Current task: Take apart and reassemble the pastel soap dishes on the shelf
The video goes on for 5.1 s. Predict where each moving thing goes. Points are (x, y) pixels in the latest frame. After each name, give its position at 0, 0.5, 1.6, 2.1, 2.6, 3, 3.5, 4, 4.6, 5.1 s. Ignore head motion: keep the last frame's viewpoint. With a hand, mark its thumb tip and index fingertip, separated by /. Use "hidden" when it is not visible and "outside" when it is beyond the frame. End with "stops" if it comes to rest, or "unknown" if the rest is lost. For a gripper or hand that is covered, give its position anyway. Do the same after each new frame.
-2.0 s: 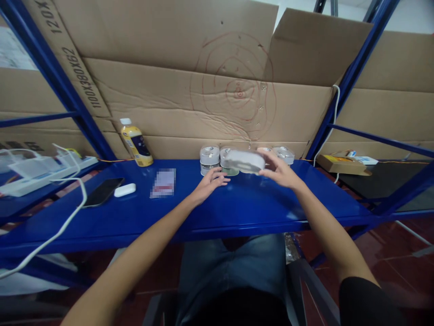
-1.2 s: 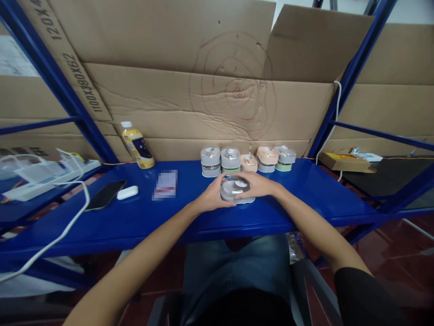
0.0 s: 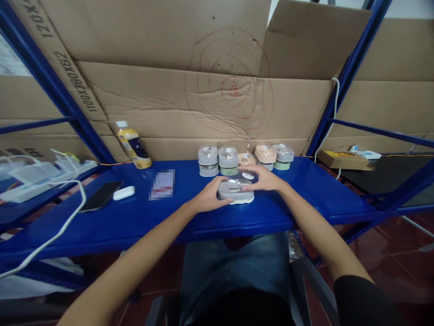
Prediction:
grey soap dish tray: (235, 191) (237, 190) (294, 184) (301, 178) stops
clear soap dish lid: (243, 177) (236, 186) (294, 180) (301, 175) stops
cream soap dish base: (237, 200) (240, 200) (295, 193) hidden hidden hidden hidden hidden hidden hidden
pink soap dish tray: (247, 160) (247, 160) (247, 160) (245, 162) (255, 182) (234, 192) (230, 172) (233, 182) (234, 188) (235, 190)
clear soap dish lid: (247, 158) (247, 158) (247, 158) (245, 158) (255, 178) (238, 174) (259, 163) (258, 160) (234, 184) (234, 187)
cream soap dish base: hidden hidden hidden hidden (256, 194) (234, 198) (234, 198) (234, 198) (235, 200) (240, 202)
left hand: (232, 201)/(231, 181) (234, 204)/(230, 172) (234, 200)/(232, 180) (233, 197)/(232, 183) (234, 198)/(231, 179) (233, 207)/(229, 172) (221, 178)/(224, 177) (226, 188)/(228, 186) (237, 200)/(225, 169) (236, 203)/(230, 174)
right hand: (243, 189)/(237, 169) (233, 199)/(226, 177) (291, 191)/(286, 172) (246, 174)/(248, 157) (246, 182)/(258, 169) (240, 188)/(233, 164) (250, 170)/(249, 157) (252, 169)/(251, 153) (238, 199)/(223, 177) (235, 204)/(226, 181)

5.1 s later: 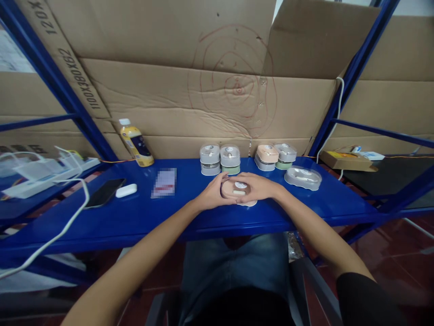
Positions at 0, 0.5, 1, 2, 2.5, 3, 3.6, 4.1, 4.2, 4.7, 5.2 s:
pink soap dish tray: (237, 189) (263, 184) (252, 172) (250, 166) (248, 162) stops
clear soap dish lid: (236, 187) (263, 181) (252, 168) (250, 162) (248, 159) stops
cream soap dish base: (243, 202) (265, 196) (251, 182) hidden hidden hidden hidden hidden hidden hidden hidden
grey soap dish tray: (230, 157) (230, 157) (230, 157) (230, 155) (237, 192) (234, 189) (233, 179) (237, 188) (237, 188) (241, 189) (273, 181)
clear soap dish lid: (230, 151) (230, 151) (230, 151) (230, 150) (237, 188) (256, 168) (258, 162) (238, 183) (237, 185) (241, 185) (273, 176)
left hand: (237, 202)/(232, 174) (231, 189)/(231, 184) (230, 189)/(230, 184) (227, 184)/(226, 178) (232, 205)/(231, 175) (231, 198)/(233, 183) (224, 184)/(227, 181) (234, 200)/(229, 172) (235, 201)/(230, 172) (234, 200)/(231, 176) (228, 189)/(227, 179)
right hand: (236, 203)/(228, 181) (261, 192)/(264, 178) (257, 185)/(257, 169) (227, 160)/(238, 148) (249, 209)/(235, 178) (252, 174)/(249, 166) (258, 165)/(256, 163) (240, 198)/(232, 176) (239, 199)/(230, 178) (245, 198)/(238, 177) (230, 182)/(233, 163)

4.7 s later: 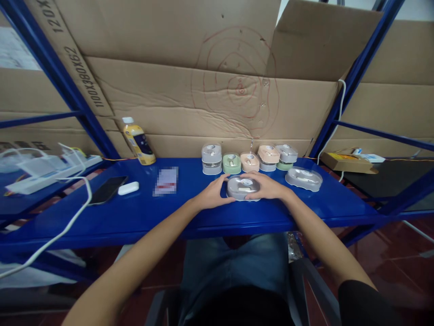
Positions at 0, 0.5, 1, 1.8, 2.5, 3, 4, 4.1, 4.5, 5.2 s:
grey soap dish tray: (243, 188) (275, 180) stops
clear soap dish lid: (243, 185) (276, 176) stops
green soap dish tray: (232, 164) (230, 165) (237, 184) (232, 188) (230, 179) (232, 183) (229, 185) (230, 184) (231, 181) (234, 179)
clear soap dish lid: (232, 160) (230, 160) (235, 179) (255, 163) (260, 155) (232, 180) (229, 181) (230, 180) (231, 177) (235, 175)
left hand: (235, 200)/(233, 176) (229, 188)/(228, 179) (224, 178)/(220, 168) (230, 200)/(232, 185) (224, 182)/(220, 183) (231, 197)/(224, 169) (229, 197)/(225, 166) (229, 196)/(226, 166) (230, 194)/(225, 165) (220, 179)/(218, 171)
right hand: (246, 198)/(240, 177) (232, 182)/(234, 163) (225, 180)/(236, 169) (249, 164)/(246, 157) (255, 158)/(252, 149) (236, 195)/(226, 175) (233, 195)/(222, 176) (233, 195)/(223, 175) (234, 193)/(226, 172) (239, 193)/(238, 170)

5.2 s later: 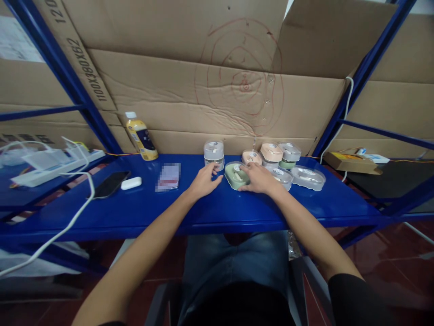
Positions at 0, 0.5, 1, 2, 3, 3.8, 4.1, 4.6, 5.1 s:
grey soap dish tray: (308, 179) (308, 179) (308, 179) (308, 179) (254, 161) (229, 151) (234, 151) stops
clear soap dish lid: (308, 176) (308, 176) (308, 176) (308, 176) (255, 157) (230, 146) stops
grey soap dish tray: (280, 177) (280, 177) (272, 177) (251, 152) stops
clear soap dish lid: (280, 174) (280, 174) (272, 173) (251, 148) (255, 147) stops
green soap dish tray: (237, 176) (233, 159) (233, 163) stops
clear soap dish lid: (237, 172) (232, 156) (233, 155) (233, 155) (233, 155) hidden hidden hidden hidden
left hand: (221, 176)/(220, 168) (220, 174)/(219, 171) (221, 175)/(219, 173) (221, 175)/(220, 174) (220, 175)/(219, 174) (213, 162)/(204, 155) (221, 154)/(203, 144) (220, 155)/(203, 145) (223, 153)/(206, 144)
right hand: (240, 190)/(240, 167) (234, 168)/(242, 156) (272, 188)/(274, 169) (244, 155)/(255, 145) (252, 168)/(261, 153) (224, 141)/(236, 140) (244, 143)/(248, 145) (233, 158)/(232, 146) (234, 157)/(236, 147)

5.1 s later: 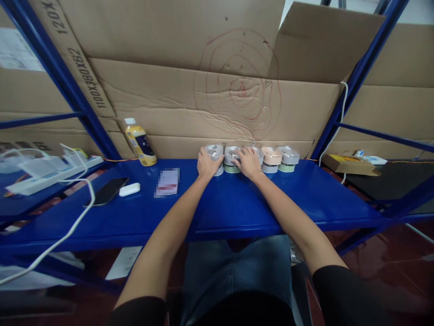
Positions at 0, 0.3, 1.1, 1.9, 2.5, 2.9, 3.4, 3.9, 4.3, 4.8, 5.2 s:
grey soap dish tray: (214, 153) (212, 152) (216, 154) (219, 159) (232, 189) (233, 188) (223, 167) (236, 190) (239, 189) (236, 187) (245, 185)
clear soap dish lid: (214, 149) (212, 149) (216, 150) (219, 154) (232, 184) (263, 178) (264, 181) (243, 181) (238, 185) (236, 183) (245, 180)
left hand: (223, 157)/(205, 148) (220, 156)/(202, 147) (224, 160)/(207, 149) (220, 166)/(209, 147) (231, 205)/(234, 177) (227, 199)/(234, 190) (221, 172)/(223, 174) (233, 204)/(234, 173) (237, 198)/(235, 170) (221, 177)/(216, 164) (216, 179)/(208, 166)
right hand: (234, 161)/(235, 151) (233, 162)/(233, 151) (234, 167)/(230, 150) (228, 170)/(228, 148) (233, 200)/(229, 175) (262, 188)/(260, 177) (265, 192)/(262, 176) (244, 195)/(239, 172) (238, 202)/(233, 176) (234, 196)/(234, 175) (243, 193)/(242, 173)

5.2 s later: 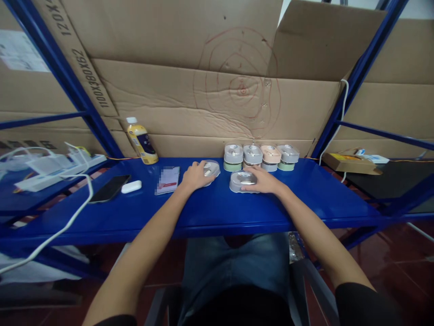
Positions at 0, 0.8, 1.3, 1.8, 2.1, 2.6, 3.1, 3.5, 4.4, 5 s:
grey soap dish tray with clear lid: (210, 170) (217, 173) (217, 172) (219, 174) (220, 174) (218, 176) (219, 174) (218, 173) (197, 157) (219, 173)
cream soap dish base: (210, 181) (217, 183) (217, 183) (219, 184) hidden hidden hidden hidden (212, 176) hidden
left hand: (216, 178)/(208, 165) (219, 181)/(215, 165) (219, 177)/(214, 161) (221, 181)/(218, 162) (225, 185)/(223, 163) (218, 187)/(222, 167) (214, 179)/(224, 165) (215, 176)/(222, 164) (196, 161)/(193, 150) (217, 176)/(222, 165)

